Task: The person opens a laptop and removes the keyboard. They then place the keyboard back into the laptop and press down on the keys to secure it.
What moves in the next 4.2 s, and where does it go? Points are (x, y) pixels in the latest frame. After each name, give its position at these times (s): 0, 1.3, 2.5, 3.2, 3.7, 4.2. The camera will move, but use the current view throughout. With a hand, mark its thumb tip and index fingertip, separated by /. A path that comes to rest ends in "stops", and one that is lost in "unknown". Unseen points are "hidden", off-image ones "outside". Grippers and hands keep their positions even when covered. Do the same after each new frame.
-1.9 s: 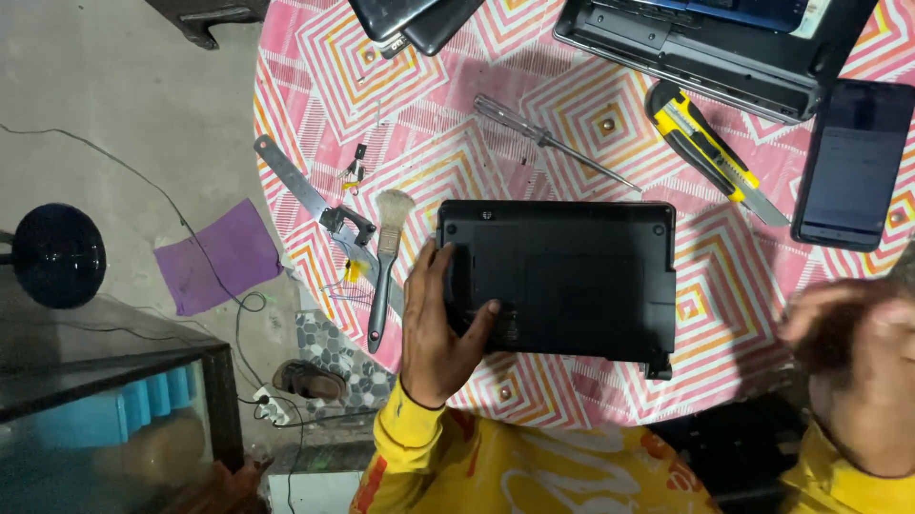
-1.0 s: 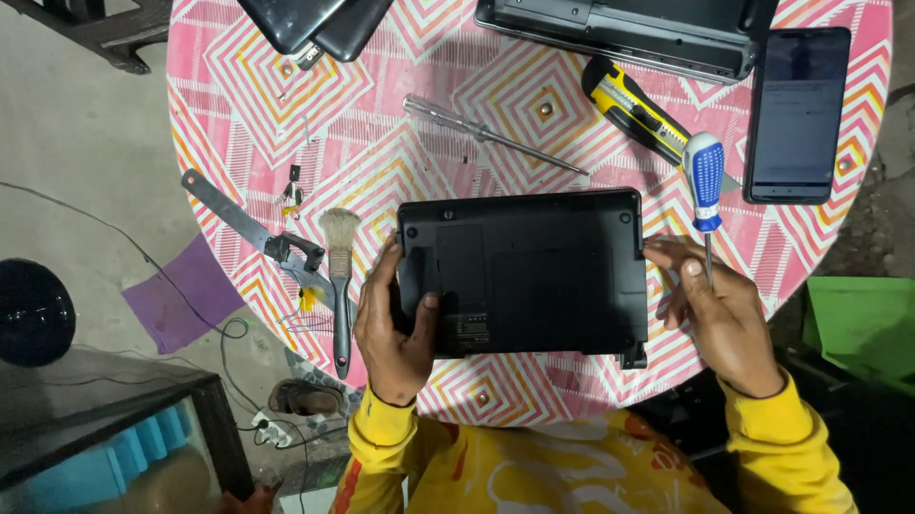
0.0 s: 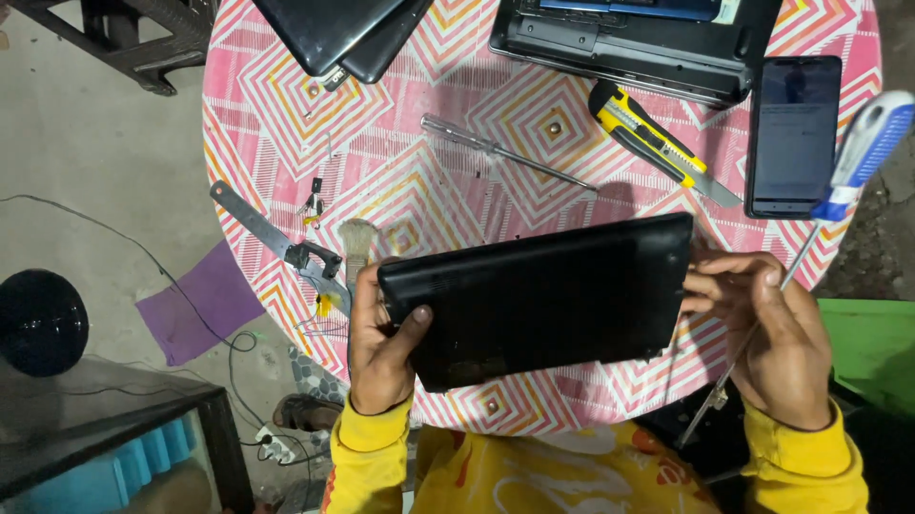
small dark blue laptop: (535, 303) (526, 281) (526, 280) (531, 285) (530, 266) (531, 264)
long screwdriver with blue and white handle: (791, 271) (719, 282) (660, 393) (622, 379) (646, 335) (680, 161)
left hand: (425, 308)/(401, 269) (445, 369)/(462, 325) (437, 357)/(413, 306) (443, 364)/(425, 317) (447, 339)/(435, 315) (450, 336)/(443, 316)
right hand: (764, 270)/(708, 272) (708, 281)/(662, 288) (650, 372)/(628, 332) (624, 354)/(597, 314) (673, 314)/(614, 255) (692, 160)/(671, 149)

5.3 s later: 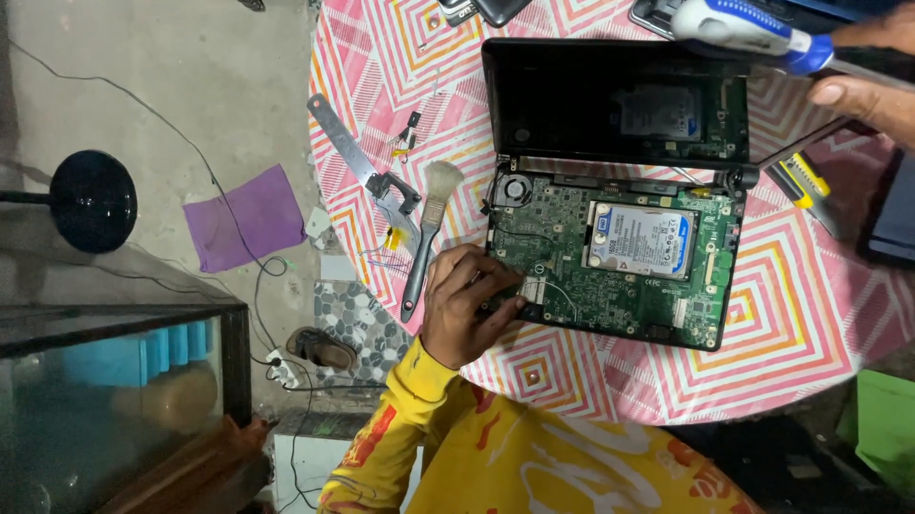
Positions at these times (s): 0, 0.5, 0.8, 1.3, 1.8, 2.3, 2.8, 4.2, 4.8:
long screwdriver with blue and white handle: (844, 66) (825, 154) (815, 200) (801, 269) (779, 217) (785, 261) stops
blue palmrest frame with touchpad: outside outside outside outside outside outside outside hidden (593, 368)
left hand: (526, 295)/(519, 274) (522, 296)/(522, 279) (517, 292)/(524, 277) (516, 289)/(518, 283) (517, 290)/(520, 283) (516, 291)/(516, 282) (514, 292)/(515, 283) (507, 281)/(505, 274) (477, 266)/(474, 260)

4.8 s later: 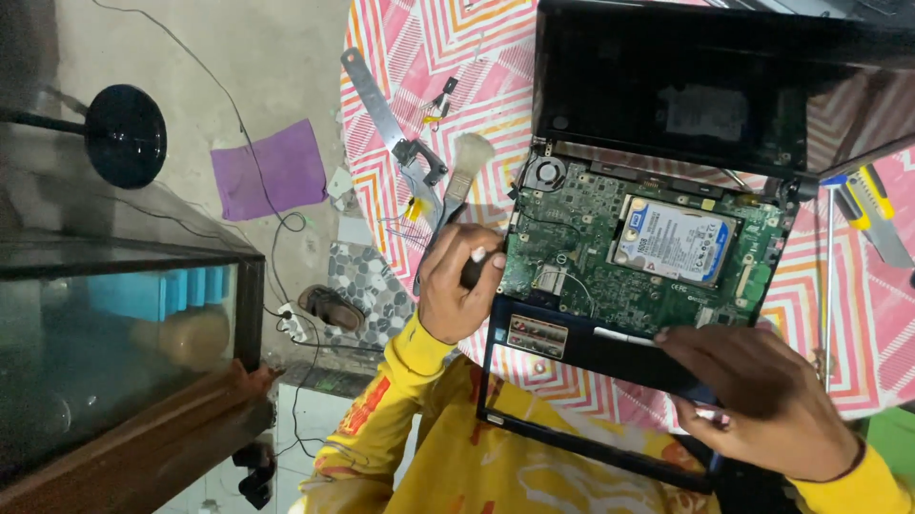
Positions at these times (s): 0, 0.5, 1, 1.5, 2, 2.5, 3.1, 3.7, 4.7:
blue palmrest frame with touchpad: (608, 371) (592, 373) (590, 376) (597, 376) (595, 373) (597, 359) (592, 372) (587, 375) (600, 374)
left hand: (497, 249)/(495, 241) (520, 196)/(524, 179) (521, 169)/(511, 175) (503, 166)/(520, 160) (502, 169)/(523, 153) (511, 166)/(522, 152) (511, 171)/(526, 154) (522, 166)/(534, 151) (541, 172)/(541, 157)
right hand: (673, 398)/(666, 346) (639, 399)/(646, 356) (630, 370)/(641, 336) (630, 366)/(640, 330) (628, 357)/(645, 331) (630, 340)/(647, 326) (629, 339)/(643, 325) (634, 345)/(642, 326) outside

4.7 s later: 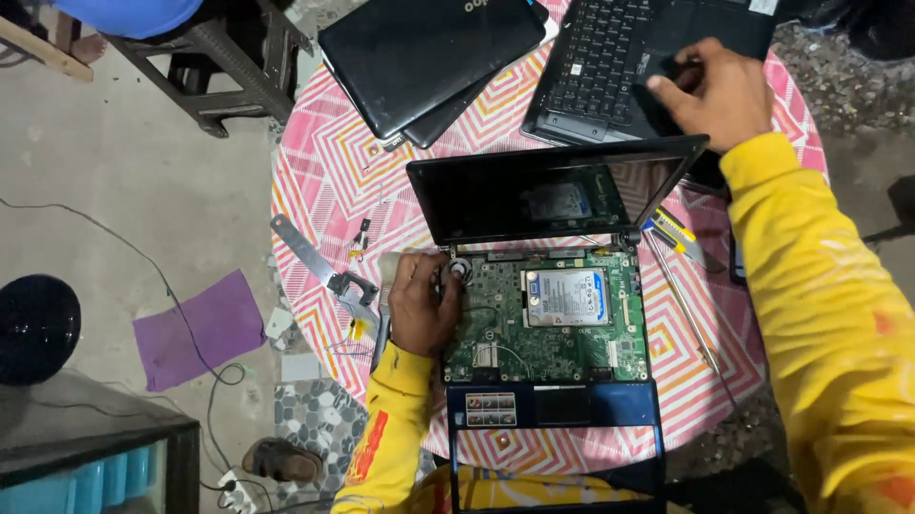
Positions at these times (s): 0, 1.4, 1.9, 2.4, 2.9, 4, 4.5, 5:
small dark blue laptop: (543, 286) (542, 289) (536, 294) (521, 300) stops
black laptop keyboard: (603, 57) hidden hidden (555, 319) (551, 320) (668, 302) (655, 298) (651, 293)
silver keyboard tray with black rim: hidden hidden hidden (572, 307) (534, 304) (539, 303) (537, 303) (529, 304)
left hand: (451, 271)/(447, 260) (454, 272)/(448, 259) (444, 272)/(432, 261) (452, 343)/(442, 302) (419, 325)/(456, 305) (465, 308)/(438, 278) (457, 306)/(436, 295) (441, 326)/(434, 301)

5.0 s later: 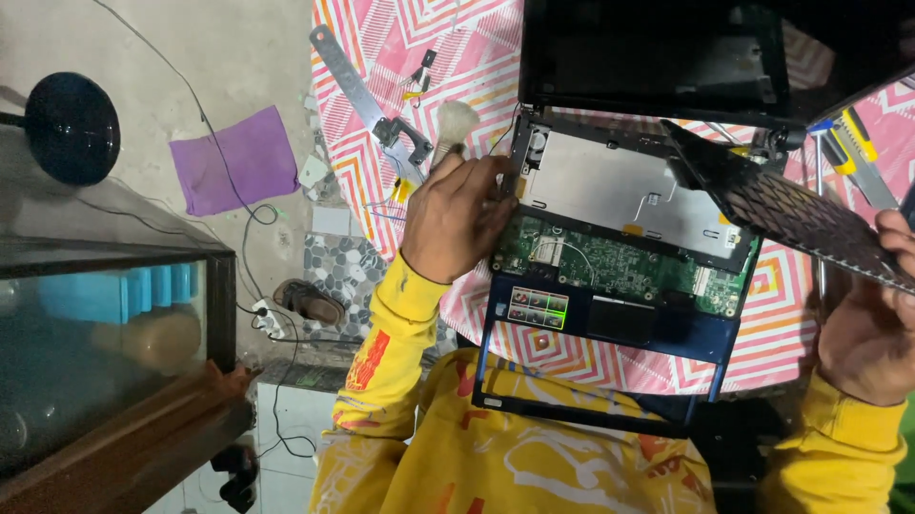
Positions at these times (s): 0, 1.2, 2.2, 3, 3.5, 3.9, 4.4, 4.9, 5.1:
black laptop keyboard: (793, 211) (775, 216) (768, 225) (760, 223) (760, 227) (755, 228) stops
silver keyboard tray with black rim: (633, 193) (628, 189) (620, 191) (614, 200) (615, 195) (612, 195) (609, 195) stops
left hand: (509, 200)/(509, 166) (482, 173)/(490, 142) (502, 185)/(507, 155) (498, 198)/(498, 183) (507, 185)/(507, 154) (516, 174)/(522, 174) (520, 174)/(516, 144) (505, 179)/(514, 137) (513, 175)/(520, 142)
right hand: (895, 292)/(897, 256) (883, 281)/(884, 255) (879, 273)/(876, 256) (877, 270)/(876, 256) (879, 275)/(876, 258) (877, 275)/(874, 254) (877, 281)/(878, 241) (881, 283)/(887, 229) (878, 280)/(887, 226)

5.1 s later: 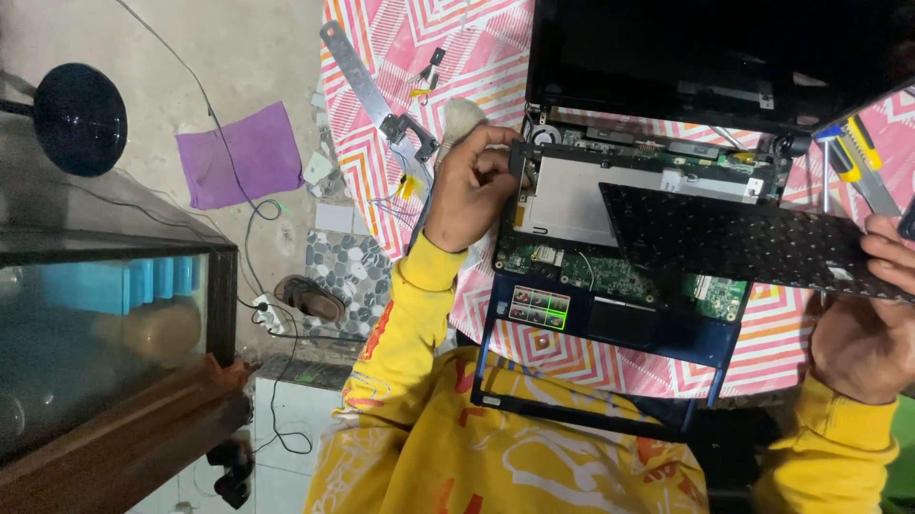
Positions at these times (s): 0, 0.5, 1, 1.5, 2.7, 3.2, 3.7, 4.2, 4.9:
black laptop keyboard: (751, 240) (750, 241) (750, 239) (734, 253) (736, 220) (674, 187) (661, 196) (649, 202) (646, 201)
silver keyboard tray with black rim: (608, 203) (607, 208) (606, 197) (640, 188) (576, 159) hidden hidden hidden hidden
left hand: (517, 177)/(524, 144) (522, 173)/(531, 143) (536, 155)/(526, 135) (587, 219)/(597, 161) (555, 202)/(575, 173) (533, 198)/(527, 147) (527, 188)/(524, 150) (532, 188)/(529, 157) (538, 194)/(539, 165)
right hand: (877, 290)/(888, 237) (877, 281)/(885, 243) (877, 283)/(874, 269) (878, 305)/(868, 276) (876, 300)/(870, 267) (787, 239)/(802, 211) (753, 258)/(790, 224) (735, 261)/(766, 233) (730, 266)/(756, 242)

